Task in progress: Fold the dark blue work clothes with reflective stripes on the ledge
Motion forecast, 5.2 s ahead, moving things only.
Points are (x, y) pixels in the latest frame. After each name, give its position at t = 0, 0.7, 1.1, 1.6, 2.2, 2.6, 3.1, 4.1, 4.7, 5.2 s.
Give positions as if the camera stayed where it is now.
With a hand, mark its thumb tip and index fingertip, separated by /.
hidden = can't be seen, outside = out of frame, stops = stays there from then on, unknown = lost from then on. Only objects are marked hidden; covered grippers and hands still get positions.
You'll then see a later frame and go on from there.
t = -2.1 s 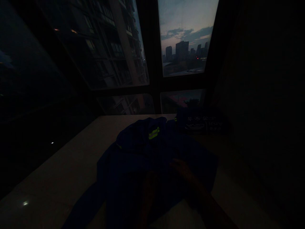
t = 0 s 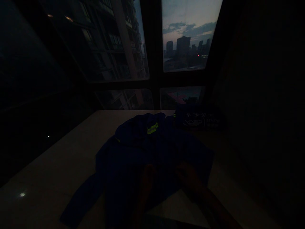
left hand: (154, 167)/(154, 171) (154, 169)/(155, 169) (154, 169)/(155, 169) (153, 171)/(153, 168) (153, 172)/(154, 170) (154, 173)/(154, 169) (156, 176)/(156, 170) (148, 158)/(150, 159) (149, 160)/(151, 162) (149, 159)/(151, 159)
right hand: (177, 170)/(174, 169) (157, 170)/(155, 167) (158, 171)/(155, 170) (158, 174)/(155, 169) (158, 169)/(157, 170) (156, 174)/(157, 175) (161, 171)/(162, 176) (151, 157)/(149, 157) (153, 160)/(150, 158) (153, 160)/(150, 157)

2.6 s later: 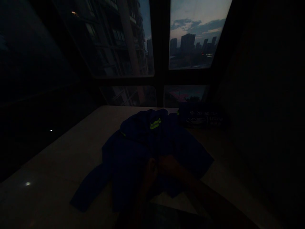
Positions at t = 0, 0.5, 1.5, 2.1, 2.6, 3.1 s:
left hand: (156, 166)/(156, 163) (158, 169)/(159, 164) (151, 152)/(153, 153) (152, 154)/(154, 156) (152, 153)/(154, 153) (151, 154)/(151, 154)
right hand: (159, 167)/(159, 168) (163, 165)/(164, 170) (154, 151)/(152, 151) (156, 154)/(153, 153) (156, 154)/(153, 152) (157, 157)/(152, 153)

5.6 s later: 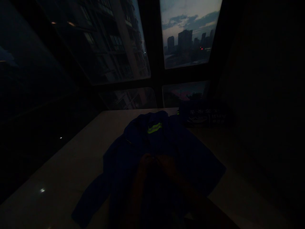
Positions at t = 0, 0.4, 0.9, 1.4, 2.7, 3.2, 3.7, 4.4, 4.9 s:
left hand: (154, 158)/(150, 156) (154, 157)/(150, 155) (153, 157)/(150, 155) (155, 157)/(152, 156) (145, 148)/(143, 150) (159, 142)/(158, 144) (155, 149)/(154, 150) stops
right hand: (157, 161)/(156, 162) (157, 160)/(155, 159) (157, 158)/(154, 157) (158, 157)/(156, 158) (158, 146)/(158, 143) (163, 142)/(162, 143) (158, 145)/(158, 145) (157, 149)/(156, 148) (157, 150)/(154, 149)

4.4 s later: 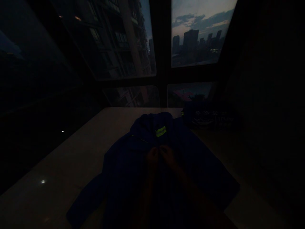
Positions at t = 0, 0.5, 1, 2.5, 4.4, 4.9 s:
left hand: (158, 150)/(158, 149) (158, 149)/(157, 150) (157, 150)/(154, 148) (146, 134)/(143, 134) unknown
right hand: (160, 149)/(158, 148) (159, 151)/(157, 149) (159, 149)/(157, 149) (160, 132)/(158, 131) (160, 135)/(157, 132) (159, 137)/(158, 134)

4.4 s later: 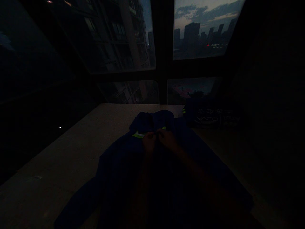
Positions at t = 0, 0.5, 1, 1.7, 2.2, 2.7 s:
right hand: (159, 135)/(156, 131) (158, 137)/(157, 133) (158, 138)/(156, 133) (156, 137)/(155, 137) (158, 139)/(157, 138) (159, 137)/(158, 137)

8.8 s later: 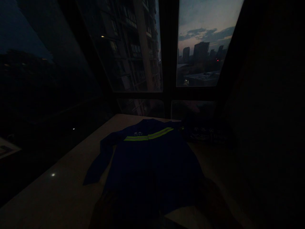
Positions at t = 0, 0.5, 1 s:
left hand: (114, 208)/(121, 198) (151, 208)/(157, 198) (145, 201)/(151, 198)
right hand: (195, 194)/(190, 184) (164, 208)/(158, 205) (159, 201)/(157, 208)

